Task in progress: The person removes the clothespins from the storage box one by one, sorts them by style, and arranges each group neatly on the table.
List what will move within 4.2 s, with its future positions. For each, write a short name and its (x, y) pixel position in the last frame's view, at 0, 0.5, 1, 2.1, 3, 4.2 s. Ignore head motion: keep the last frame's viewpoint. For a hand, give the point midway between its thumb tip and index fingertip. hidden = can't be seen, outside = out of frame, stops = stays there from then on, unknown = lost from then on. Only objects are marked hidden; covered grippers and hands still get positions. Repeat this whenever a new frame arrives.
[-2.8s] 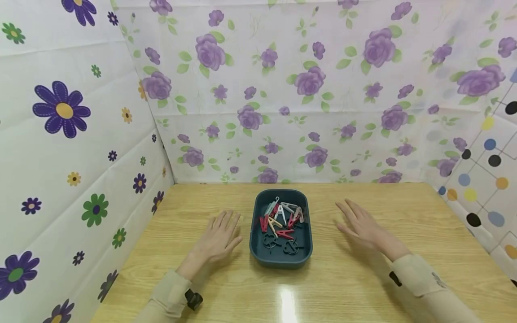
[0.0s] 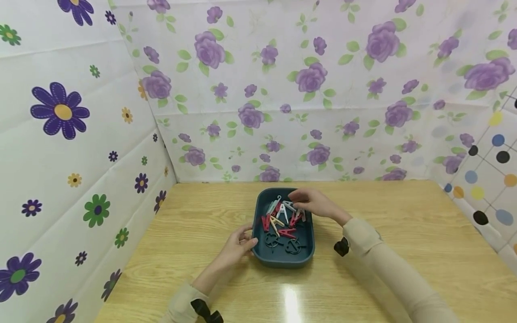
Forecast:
red clothespin: (295, 219) (295, 219) (294, 219) (299, 203) (326, 203) (333, 208)
right hand: (287, 200) (285, 212) (289, 216) (295, 204) (320, 204) (327, 203)

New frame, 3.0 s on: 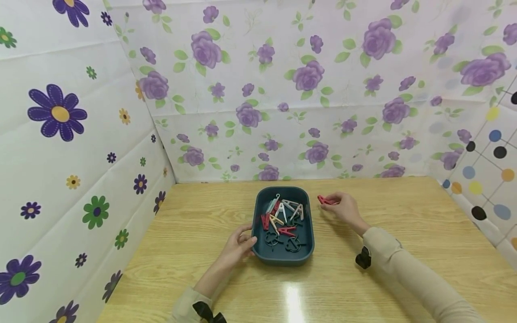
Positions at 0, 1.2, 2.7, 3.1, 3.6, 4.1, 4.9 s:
red clothespin: (325, 201) (331, 206) stops
red clothespin: (287, 231) (287, 231) (287, 231) (287, 231) (285, 230) (285, 231) (282, 217)
right hand: (319, 202) (326, 201) (283, 224) (283, 229) (285, 230) (285, 229) (283, 216)

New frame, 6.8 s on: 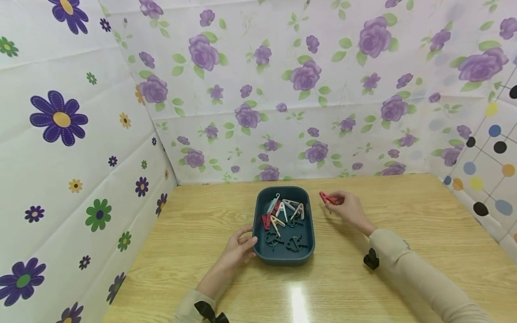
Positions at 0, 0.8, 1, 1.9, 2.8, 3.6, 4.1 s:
red clothespin: (326, 198) (344, 201) (345, 203) hidden hidden (345, 205) (345, 205)
right hand: (322, 200) (339, 202) (340, 205) (331, 194) (302, 188) (280, 200) (268, 212)

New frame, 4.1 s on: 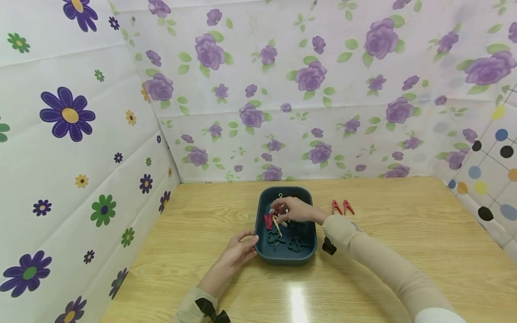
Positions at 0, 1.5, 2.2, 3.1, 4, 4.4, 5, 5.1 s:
red clothespin: (268, 221) (270, 231) (278, 211) (306, 199) (346, 202) (358, 203) stops
right hand: (270, 212) (268, 226) (278, 209) (305, 199) (344, 207) (355, 209) stops

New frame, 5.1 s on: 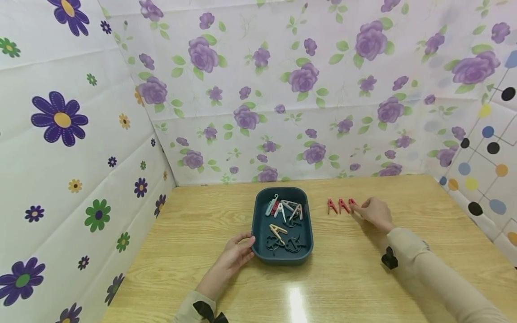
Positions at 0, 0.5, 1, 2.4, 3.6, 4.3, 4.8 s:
red clothespin: (275, 208) (275, 208) (275, 208) (276, 206) (279, 205) (278, 200) (282, 194)
right hand: (351, 207) (339, 194) (316, 191) (273, 203) (278, 202) (274, 201) (281, 195)

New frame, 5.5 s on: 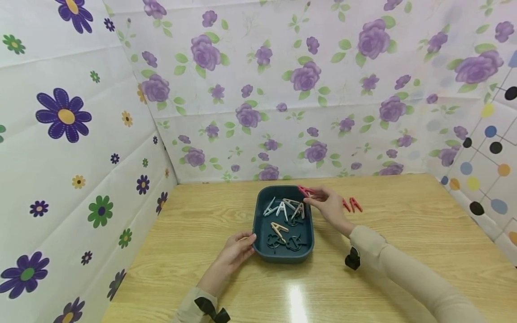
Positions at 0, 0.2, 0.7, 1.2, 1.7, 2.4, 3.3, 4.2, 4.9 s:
red clothespin: (305, 191) (313, 191) (342, 188) (366, 194) (370, 203) (369, 204) (363, 201) (369, 204) (369, 204)
right hand: (302, 193) (311, 194) (336, 191) (359, 197) (363, 204) (364, 202) (360, 194) (324, 193) (297, 205)

